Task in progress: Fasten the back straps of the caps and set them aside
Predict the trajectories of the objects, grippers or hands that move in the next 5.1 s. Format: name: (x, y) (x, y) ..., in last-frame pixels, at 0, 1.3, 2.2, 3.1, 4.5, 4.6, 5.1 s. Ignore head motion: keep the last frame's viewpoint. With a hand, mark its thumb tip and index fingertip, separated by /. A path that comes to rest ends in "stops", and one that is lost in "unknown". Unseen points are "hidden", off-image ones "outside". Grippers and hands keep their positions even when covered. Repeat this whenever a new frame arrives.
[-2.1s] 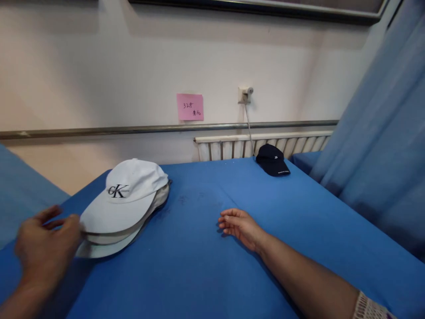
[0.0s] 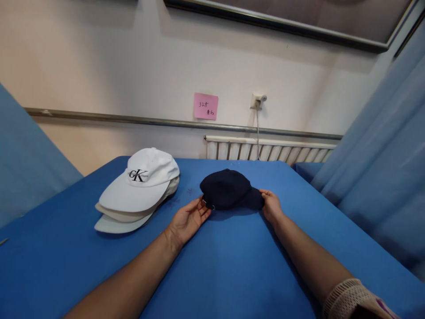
dark navy baseball cap: (229, 190) (239, 199) (243, 200) (242, 199) (245, 201) (244, 199) (239, 207)
left hand: (202, 200)/(204, 196) (226, 228)/(222, 231) (221, 211)/(219, 208) (222, 221)/(224, 220) (210, 203)/(208, 211) (202, 198)/(202, 208) (209, 205)/(209, 198)
right hand: (260, 192)/(261, 190) (228, 227)/(219, 211) (230, 217)/(222, 212) (221, 222)/(221, 215) (225, 220)/(225, 219) (233, 212)/(231, 215) (263, 191)/(266, 187)

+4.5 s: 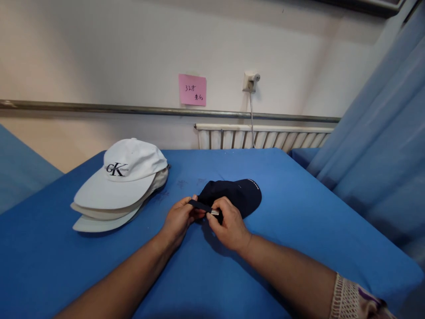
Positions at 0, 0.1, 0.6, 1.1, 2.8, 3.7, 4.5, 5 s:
dark navy baseball cap: (230, 194) (230, 191) (225, 201) (217, 180) (242, 205) (155, 117) (118, 162) (115, 161)
left hand: (197, 197)/(196, 205) (188, 192)/(189, 202) (194, 200)/(194, 192) (188, 192)/(185, 189) (216, 218)/(225, 219) (120, 155)/(119, 150) (69, 198)/(67, 193) (132, 206)/(124, 223)
right hand: (213, 213)/(213, 213) (222, 205)/(220, 208) (255, 180)/(259, 176) (252, 183)/(250, 181) (255, 179)/(255, 177) (256, 183)/(254, 182) (239, 192)/(240, 192) (234, 196)/(234, 195)

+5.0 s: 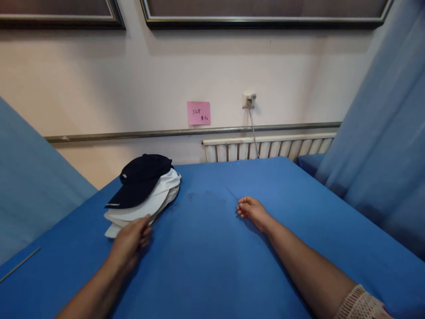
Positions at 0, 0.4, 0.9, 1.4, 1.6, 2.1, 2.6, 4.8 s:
left hand: (152, 215)/(146, 229) (230, 216)/(226, 222) (229, 215)/(227, 225) (165, 173)/(190, 193) (161, 163)/(182, 190) (177, 159)/(187, 180) (182, 160)/(190, 181) unknown
right hand: (238, 205)/(239, 204) (234, 214)/(233, 210) (232, 207)/(232, 213) (282, 163)/(262, 184) (284, 154)/(263, 177) (262, 149)/(253, 169) (260, 153)/(252, 172) (229, 207)/(231, 212)

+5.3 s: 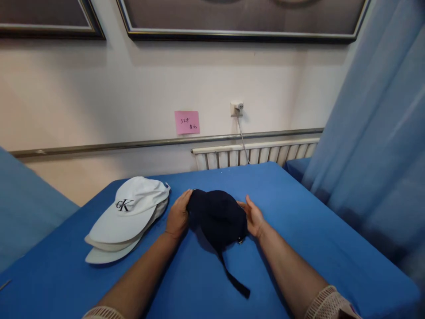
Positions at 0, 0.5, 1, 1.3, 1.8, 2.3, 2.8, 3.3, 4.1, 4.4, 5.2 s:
dark navy baseball cap: (217, 217) (212, 215) (212, 215) (212, 216) (212, 216) (210, 213) (208, 215) stops
right hand: (245, 197)/(233, 204) (235, 203)/(235, 203) (225, 231)/(226, 234) (227, 258)/(226, 250) (231, 242)/(229, 245) (228, 229)/(229, 228) (224, 234)/(225, 233) (225, 246)/(225, 238) (228, 246)/(224, 243) (226, 248)/(223, 245) (226, 250)/(220, 247)

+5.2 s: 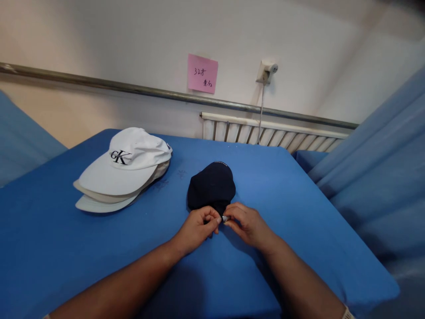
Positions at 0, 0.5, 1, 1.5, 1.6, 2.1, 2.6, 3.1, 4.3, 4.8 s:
right hand: (228, 223)/(223, 220) (227, 223)/(225, 221) (227, 221)/(224, 220) (227, 224)/(222, 222) (226, 224)/(222, 223) (228, 223)/(224, 221) (226, 224)/(223, 222) (231, 218)/(228, 215) (228, 218)/(228, 216) (241, 202)/(242, 202)

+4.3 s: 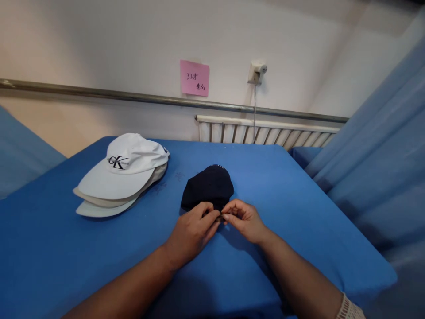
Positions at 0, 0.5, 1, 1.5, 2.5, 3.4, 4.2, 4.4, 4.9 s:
left hand: (216, 221)/(219, 218) (212, 218)/(214, 214) (211, 219)/(214, 215) (205, 213)/(210, 204) (217, 215)/(213, 215) (216, 214)/(213, 215) (218, 213)/(216, 216) (217, 213)/(216, 218) (209, 206)/(206, 208)
right hand: (224, 215)/(224, 214) (237, 200)/(239, 199) (215, 217)/(217, 217) (218, 213)/(221, 213) (219, 213)/(218, 213) (216, 215)/(215, 215) (218, 212)/(219, 216) (216, 213)/(217, 218) (220, 211)/(219, 213)

